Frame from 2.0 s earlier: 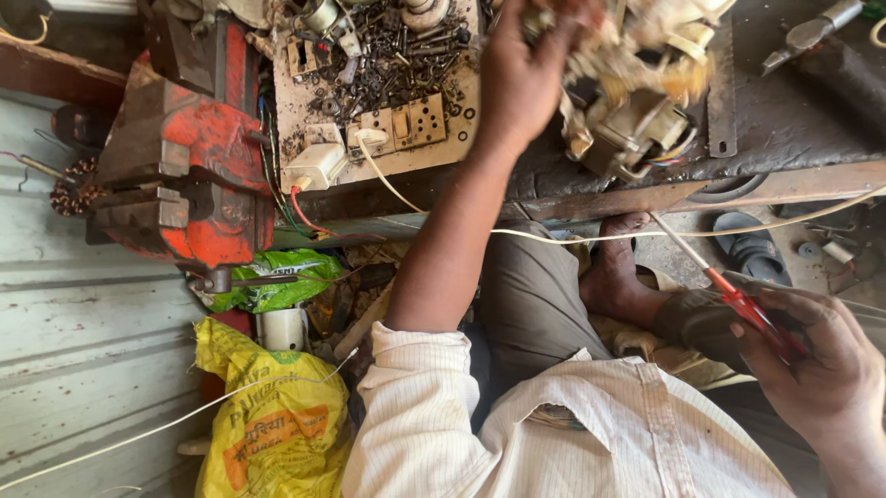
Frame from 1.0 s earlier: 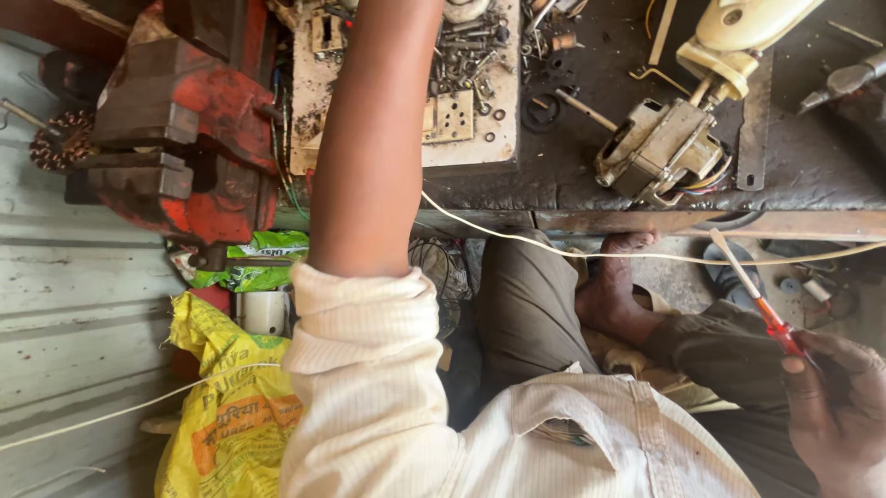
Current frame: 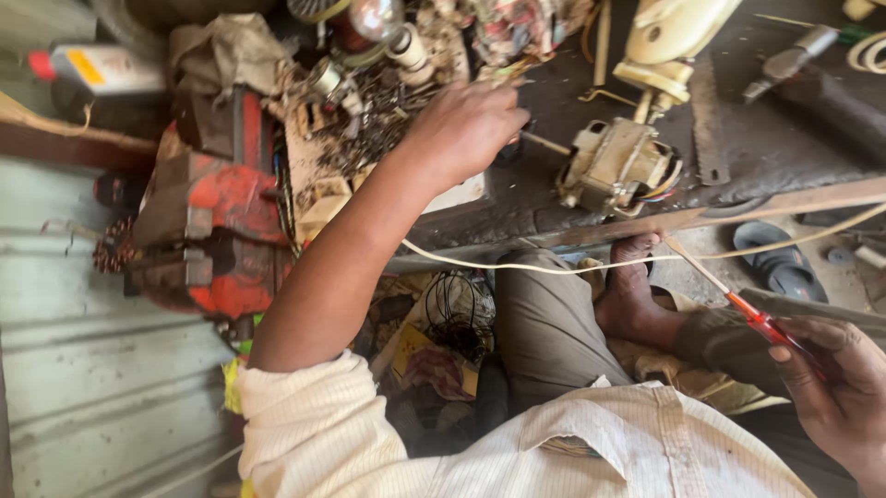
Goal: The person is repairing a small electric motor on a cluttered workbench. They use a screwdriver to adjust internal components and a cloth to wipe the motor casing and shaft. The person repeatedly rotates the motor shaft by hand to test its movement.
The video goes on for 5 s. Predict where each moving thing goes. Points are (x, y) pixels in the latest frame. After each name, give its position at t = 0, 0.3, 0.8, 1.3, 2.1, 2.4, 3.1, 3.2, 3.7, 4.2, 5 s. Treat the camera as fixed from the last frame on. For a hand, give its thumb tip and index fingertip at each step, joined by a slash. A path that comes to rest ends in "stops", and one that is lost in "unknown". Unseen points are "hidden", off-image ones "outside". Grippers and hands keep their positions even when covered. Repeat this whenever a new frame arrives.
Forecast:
red-handled screwdriver: (739, 304) (734, 312) (731, 308) (733, 307) (747, 228) (718, 219) (708, 224) (705, 223) (714, 211) (715, 238) (726, 191)
small electric motor: (617, 166) (613, 168) (608, 174) (613, 178) (639, 169) stops
left hand: (508, 137)/(509, 134) (512, 133)/(512, 136) (503, 136)/(503, 144) (511, 133)/(504, 144) (613, 158)/(621, 112) (631, 170)/(630, 113) (617, 169)/(623, 104) (614, 170)/(621, 104) (604, 188)/(610, 101) (624, 190)/(635, 124) (626, 164)/(634, 95)
right hand: (777, 351)/(789, 333) (770, 353)/(782, 337) (766, 350)/(777, 333) (766, 359)/(782, 327) (793, 277)/(810, 263) (759, 264)/(778, 248) (746, 267)/(763, 250) (744, 268)/(762, 253) (753, 236)/(751, 215) (753, 286)/(748, 247) (767, 200)/(766, 188)

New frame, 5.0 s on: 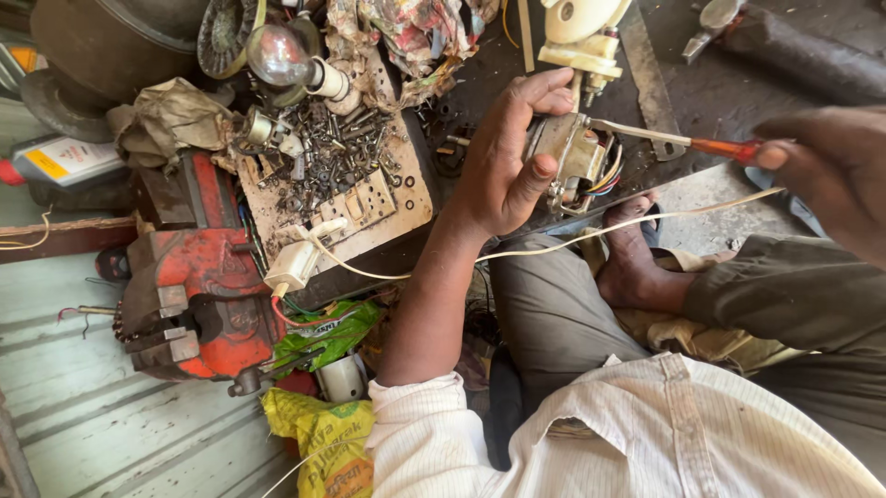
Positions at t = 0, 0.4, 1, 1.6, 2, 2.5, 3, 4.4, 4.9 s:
red-handled screwdriver: (709, 145) (719, 128) (729, 128) (725, 124) (722, 121) (719, 119) (695, 118) (702, 108) (761, 92)
small electric motor: (572, 158) (572, 155) (572, 159) (563, 162) (561, 161) (572, 153) (554, 156) (566, 159) (574, 169)
left hand: (550, 167)/(563, 70) (554, 155)/(562, 62) (465, 176)/(468, 149) (453, 172)/(451, 164) (452, 158)/(448, 143) (555, 168)/(537, 88) (516, 183)/(497, 88) (536, 199)/(517, 101) (486, 197)/(486, 161)
right hand: (755, 151)/(758, 133) (783, 147)/(794, 137) (770, 149)/(790, 113) unknown

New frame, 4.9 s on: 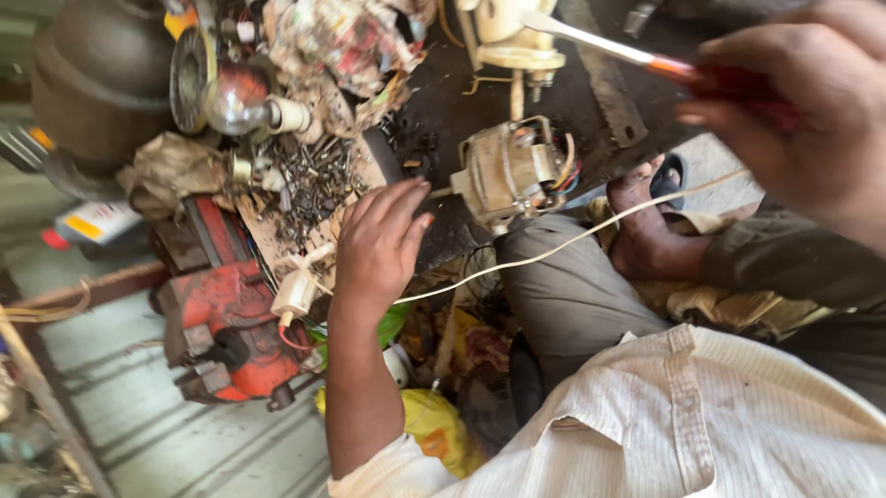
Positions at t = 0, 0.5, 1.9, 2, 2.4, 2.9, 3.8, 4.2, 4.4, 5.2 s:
red-handled screwdriver: (666, 66) (598, 46) (603, 63) (615, 90) (688, 141) (635, 143) (628, 158) (631, 147) (638, 133) (684, 122)
small electric motor: (509, 172) (504, 174) (510, 176) (510, 167) (504, 178) (505, 171) (506, 172) (511, 169) (510, 169) (527, 175)
left hand: (427, 215)/(421, 181) (417, 214)/(407, 190) (413, 195)/(404, 181) (412, 184)/(403, 171) (423, 191)/(411, 142) (450, 199)/(452, 127) (441, 207)/(451, 128) (444, 207)/(455, 129) (441, 212)/(454, 127) (474, 238)/(488, 138)
right hand: (685, 109)/(721, 56) (614, 97)/(636, 54) (636, 107)/(663, 57) (666, 131)/(689, 77) (745, 170)/(752, 143) (707, 167)/(697, 154) (711, 187)/(693, 180) (724, 181)/(702, 165) (726, 177)/(705, 142) (757, 147)/(764, 133)

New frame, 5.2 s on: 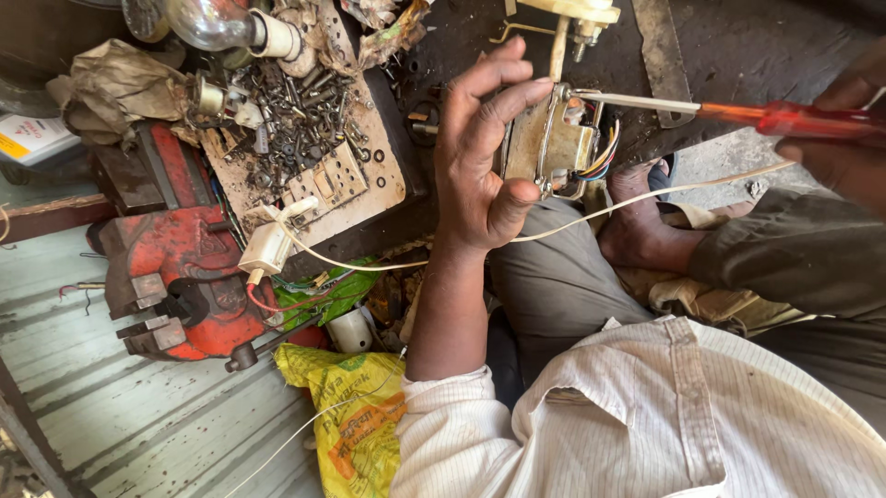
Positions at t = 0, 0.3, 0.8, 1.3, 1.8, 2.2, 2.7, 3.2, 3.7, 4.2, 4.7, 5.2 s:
red-handled screwdriver: (716, 111) (721, 110) (730, 103) (713, 110) (697, 121) (689, 114) (719, 136) (736, 136) (756, 140) (720, 139) (729, 146) (747, 156)
small electric motor: (548, 141) (550, 140) (553, 136) (553, 136) (553, 136) (556, 136) (562, 147) (567, 142) (563, 148) (559, 143) (575, 154) (575, 154)
stained patterned cloth rag: (381, 17) (381, 17) (422, 68) (466, 125) (506, 175) (513, 131) (516, 122) (487, 112) (477, 133) (503, 145) (536, 197) (517, 194)
right hand: (786, 148)/(792, 135) (774, 147)/(783, 129) (774, 145)/(788, 134) (767, 144)/(786, 128) (771, 167)/(777, 130) (770, 159)/(788, 120) (805, 138)/(781, 152) (797, 179)/(806, 147) (812, 150)/(814, 154) (763, 188)/(772, 145) (768, 189)/(777, 147) (796, 207)/(813, 155)

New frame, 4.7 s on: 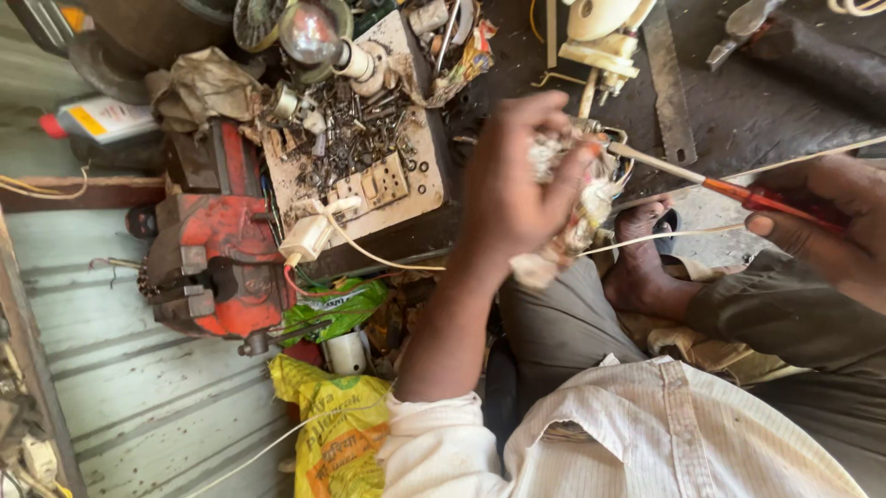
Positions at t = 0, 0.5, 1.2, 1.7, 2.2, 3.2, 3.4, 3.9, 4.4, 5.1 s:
red-handled screwdriver: (717, 187) (732, 198) (728, 204) (705, 191) (701, 194) (699, 174) (710, 175) (726, 184) (701, 179) (694, 163)
stained patterned cloth rag: (565, 187) (533, 186) (563, 201) (565, 204) (535, 83) (514, 89) (511, 90) (507, 81) (575, 211) (507, 97)
left hand: (579, 139)/(546, 96) (548, 192)/(521, 134) (555, 138)/(563, 117) (561, 125)/(562, 109) (582, 109)/(581, 97) (571, 118)/(569, 96) (564, 125)/(567, 99) (561, 141)/(566, 102) (577, 132)/(583, 114) (569, 133)/(574, 109)
right hand: (749, 224)/(756, 191) (773, 243)/(786, 201) (771, 250)/(783, 202) (767, 233)/(772, 204) (757, 236)/(754, 217) (755, 204)/(754, 166) (761, 202)/(771, 178) (762, 206)/(761, 189) (722, 227)/(767, 206) (727, 194)/(772, 183)

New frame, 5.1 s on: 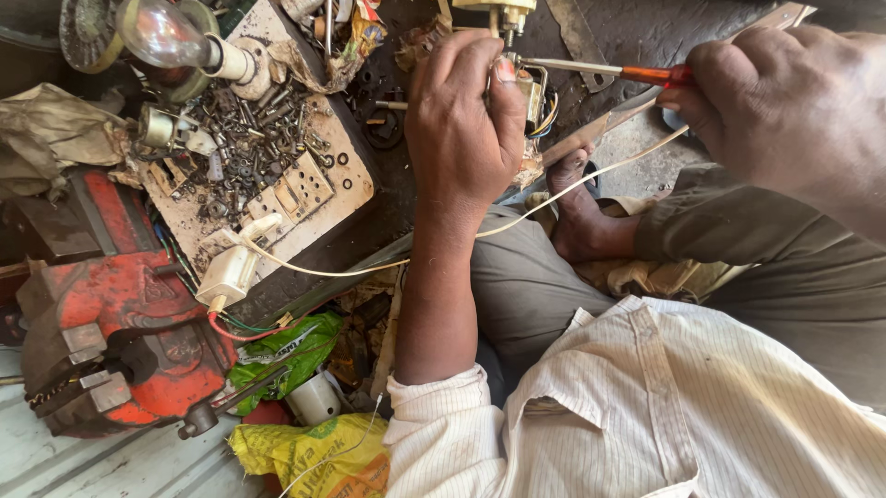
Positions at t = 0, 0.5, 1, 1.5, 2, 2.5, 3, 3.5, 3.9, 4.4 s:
red-handled screwdriver: (631, 73) (631, 69) (642, 71) (655, 70) (773, 86) (727, 211) (706, 198) (710, 200) (693, 214) (692, 225)
small electric motor: (529, 104) (528, 100) (529, 98) (529, 98) (518, 90) (483, 105) (483, 105) (483, 105) (490, 112) (480, 129)
stained patterned cloth rag: (422, 48) (418, 48) (416, 41) (417, 33) (390, 60) (476, 147) (325, 59) (301, 68) (283, 75) (283, 75)
left hand: (501, 64)/(500, 38) (498, 66)/(502, 48) (502, 80)/(507, 57) (502, 90)/(503, 65) (487, 72)/(487, 72) (417, 8)/(439, 47) outside (354, 9)/(330, 2) (395, 144)/(389, 143) (464, 223)/(438, 203)
right hand: (672, 94)/(711, 70) (672, 88)/(718, 79) (683, 89)/(726, 76) (688, 79)/(720, 71) (797, 122)/(818, 121) (753, 246)/(761, 220) (733, 231)/(752, 223) (737, 230)/(746, 215) (723, 244)/(728, 223) (715, 256)/(718, 237)

